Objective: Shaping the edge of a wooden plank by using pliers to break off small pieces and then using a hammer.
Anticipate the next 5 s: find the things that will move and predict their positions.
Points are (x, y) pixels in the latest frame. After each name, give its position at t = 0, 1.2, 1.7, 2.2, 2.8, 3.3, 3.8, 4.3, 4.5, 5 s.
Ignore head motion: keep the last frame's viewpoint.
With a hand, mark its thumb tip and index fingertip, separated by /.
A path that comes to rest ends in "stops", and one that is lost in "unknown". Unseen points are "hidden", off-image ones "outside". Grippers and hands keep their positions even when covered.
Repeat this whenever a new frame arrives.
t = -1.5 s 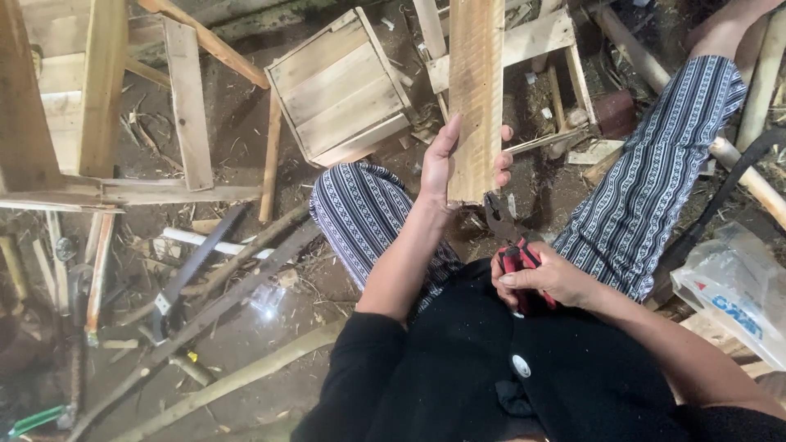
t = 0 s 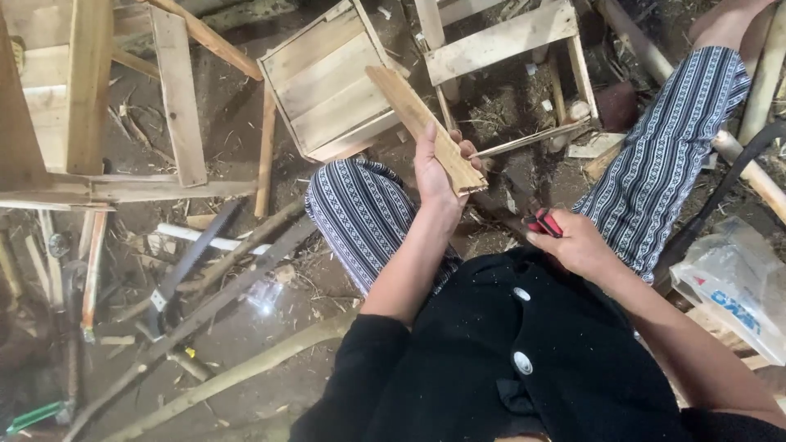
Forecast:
short wooden plank: (427, 129) (457, 138) (460, 141) (448, 142) (448, 139) (442, 125) (448, 100) (472, 95) (490, 87) (536, 95)
red and black pliers: (536, 222) (529, 220) (523, 227) (518, 210) (518, 208) (520, 186) (537, 176) (531, 230) (531, 231) (520, 237)
left hand: (425, 124)/(453, 135) (454, 130)/(461, 145) (459, 131)/(459, 143) (442, 127)/(455, 144) (458, 130)/(457, 140) (455, 119)/(446, 125) (465, 108)/(463, 111) (461, 117)/(481, 101) (472, 122)/(498, 100) (488, 130)/(538, 122)
right hand: (529, 243)/(537, 238) (531, 245)/(528, 206) (527, 255)/(522, 214) (530, 228)/(518, 195) (521, 217)/(528, 206) (538, 194)/(537, 185) (543, 195)/(544, 177) (528, 256)/(512, 239) (528, 256)/(508, 242) (520, 263)/(503, 254)

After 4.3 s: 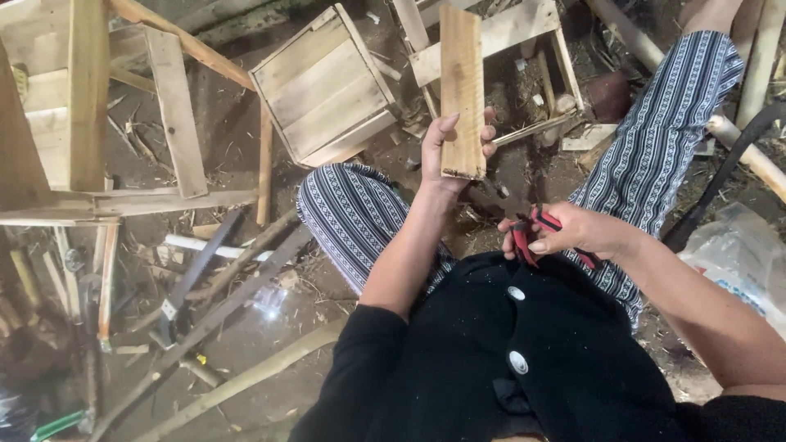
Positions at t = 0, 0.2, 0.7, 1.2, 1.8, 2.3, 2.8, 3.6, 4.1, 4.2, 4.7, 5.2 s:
short wooden plank: (462, 92) (478, 84) (523, 89) (555, 106) (552, 116) (484, 103) (432, 97) (438, 131) (448, 138) (453, 141) (467, 141) (491, 155)
red and black pliers: (526, 225) (526, 225) (517, 232) (507, 241) (507, 246) (499, 264) (518, 225) (518, 219) (529, 210) (528, 212) (534, 228) (562, 227)
left hand: (451, 115)/(472, 98) (461, 119)/(487, 96) (476, 127)/(528, 116) (490, 149)/(528, 139) (506, 154)/(526, 134) (477, 144)/(493, 134) (436, 126)/(458, 127) (436, 126)/(440, 126) (456, 128)/(442, 129) (462, 129)/(446, 130) (475, 140)/(463, 142) (489, 150)/(498, 157)
right hand: (522, 251)/(508, 235) (523, 251)/(504, 238) (518, 258)/(501, 250) (495, 266)/(499, 265) (496, 273)/(503, 272) (493, 273)/(499, 263) (515, 254)/(518, 217) (525, 244)/(515, 206) (528, 227)/(530, 202) (530, 229)/(533, 208) (531, 245)/(530, 210) (567, 257)/(560, 210)

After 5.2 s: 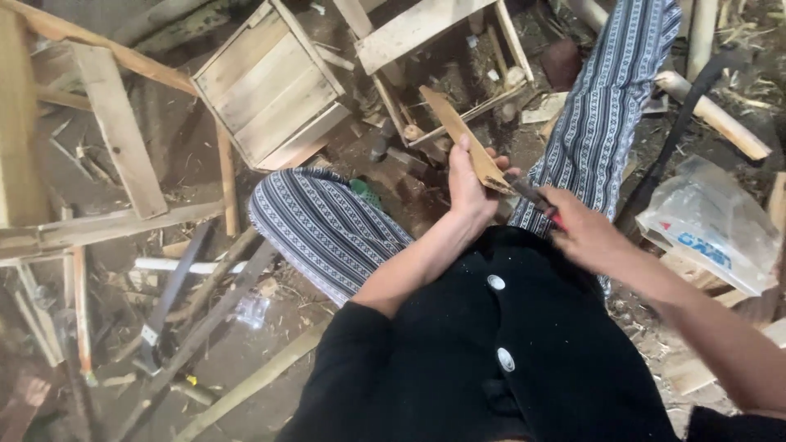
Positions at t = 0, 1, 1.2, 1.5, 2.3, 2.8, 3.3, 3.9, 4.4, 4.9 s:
short wooden plank: (464, 139) (459, 139) (470, 137) (482, 130) (472, 135) (472, 139) (476, 134) (472, 133) (474, 140) (456, 123)
red and black pliers: (543, 205) (527, 214) (526, 217) (529, 217) (535, 215) (535, 214) (537, 212) (545, 200) (548, 203) (581, 185)
left hand: (461, 134)/(471, 140) (472, 150)/(473, 157) (477, 151)/(480, 158) (483, 148)/(489, 155) (476, 141)/(479, 152) (478, 137)/(478, 151) (482, 139)/(481, 153) (479, 141)/(481, 150) (477, 142)/(482, 147) (474, 152)/(483, 143)
right hand: (551, 235)/(540, 188) (528, 215)/(541, 218) (530, 222)/(545, 224) (538, 236)/(540, 226) (527, 231)/(532, 192) (533, 222)/(539, 188) (541, 219)/(545, 213) (552, 202)/(556, 201) (555, 198)/(556, 199) (561, 196)/(569, 179)

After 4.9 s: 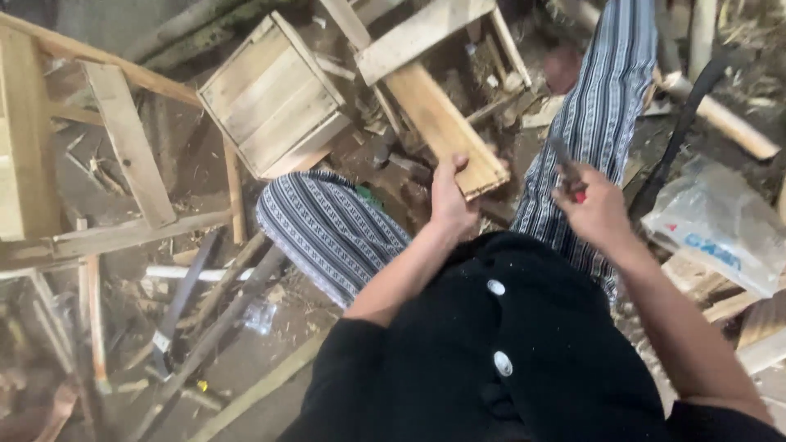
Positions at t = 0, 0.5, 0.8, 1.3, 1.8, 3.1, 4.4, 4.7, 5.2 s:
short wooden plank: (445, 128) (455, 88) (481, 87) (524, 92) (490, 113) (424, 132) (439, 116) (436, 123) (443, 127)
red and black pliers: (574, 182) (548, 221) (543, 225) (528, 228) (510, 251) (547, 152) (558, 124) (559, 127) (552, 148)
left hand: (464, 155)/(473, 146) (469, 139)/(480, 128) (476, 135)/(495, 127) (493, 140)/(516, 143) (475, 142)/(499, 152) (403, 121)/(440, 128) (469, 131)/(466, 127) (469, 139)/(466, 136) (436, 130)/(458, 128)
right hand: (554, 193)/(561, 176) (538, 245)/(521, 232) (532, 253)/(535, 250) (520, 258)/(515, 251) (512, 265)/(499, 247) (514, 171)/(516, 143) (528, 124)/(535, 127) (528, 134)/(535, 123) (510, 147)/(521, 132)

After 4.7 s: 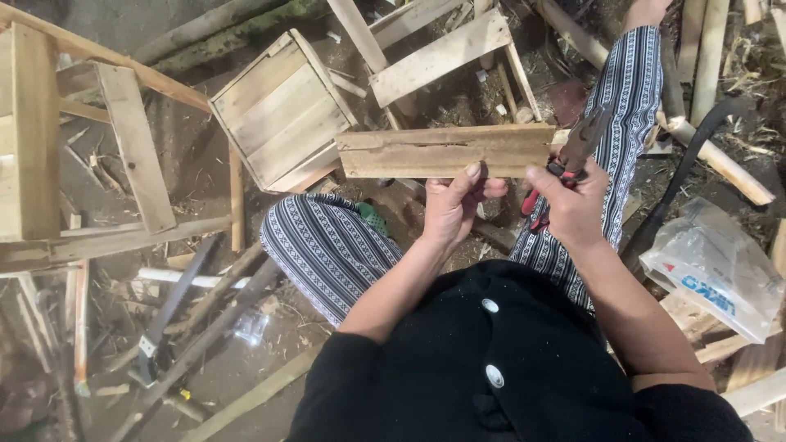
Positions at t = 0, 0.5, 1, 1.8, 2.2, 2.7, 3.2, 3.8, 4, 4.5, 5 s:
short wooden plank: (445, 151) (452, 156) (408, 158) (351, 159) (295, 153) (310, 142) (310, 144) (312, 150) stops
red and black pliers: (561, 168) (554, 188) (545, 187) (518, 183) (508, 193) (497, 215) (417, 123) (362, 111) (362, 97) (358, 97) (355, 102)
left hand: (475, 170)/(472, 166) (445, 158)/(465, 157) (440, 174)/(416, 125) (388, 157)/(358, 142) (308, 128)/(316, 143) (328, 125)/(348, 136) (343, 143)/(322, 105) (348, 144)/(331, 113) stops
right hand: (532, 172)/(539, 162) (514, 182)/(526, 169) (508, 190)/(511, 175) (507, 162)/(507, 165) (499, 188)/(503, 194) (489, 224)/(491, 206) (425, 179)/(413, 113) (391, 134)/(361, 98) (385, 127)/(357, 89) (387, 122)/(355, 84) (387, 129)/(355, 91)

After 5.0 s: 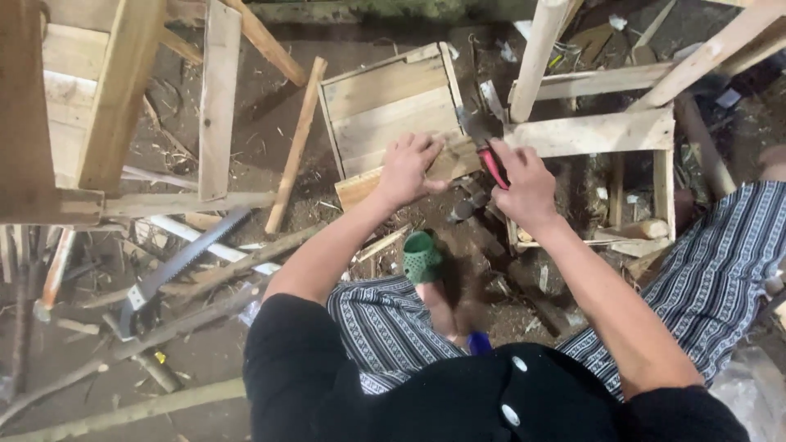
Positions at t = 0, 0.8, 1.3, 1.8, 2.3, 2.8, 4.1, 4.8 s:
short wooden plank: (408, 173) (405, 173) (405, 164) (426, 208) (430, 212) (442, 211) (414, 155) (414, 155)
red and black pliers: (484, 150) (481, 149) (544, 200) (547, 229) (550, 238) (553, 241) (524, 146) (512, 157)
left hand: (448, 186)/(443, 145) (443, 187)/(437, 144) (442, 179)/(436, 137) (452, 196)/(471, 139) (437, 166)/(479, 194) (450, 213)/(496, 177) (457, 183)/(460, 138) (451, 182)/(458, 138)
right hand: (502, 189)/(493, 142) (498, 188)/(493, 141) (533, 244)/(551, 196) (534, 272)/(556, 226) (539, 285)/(559, 238) (541, 286)/(563, 239) (519, 188)/(519, 148) (515, 191)/(520, 147)

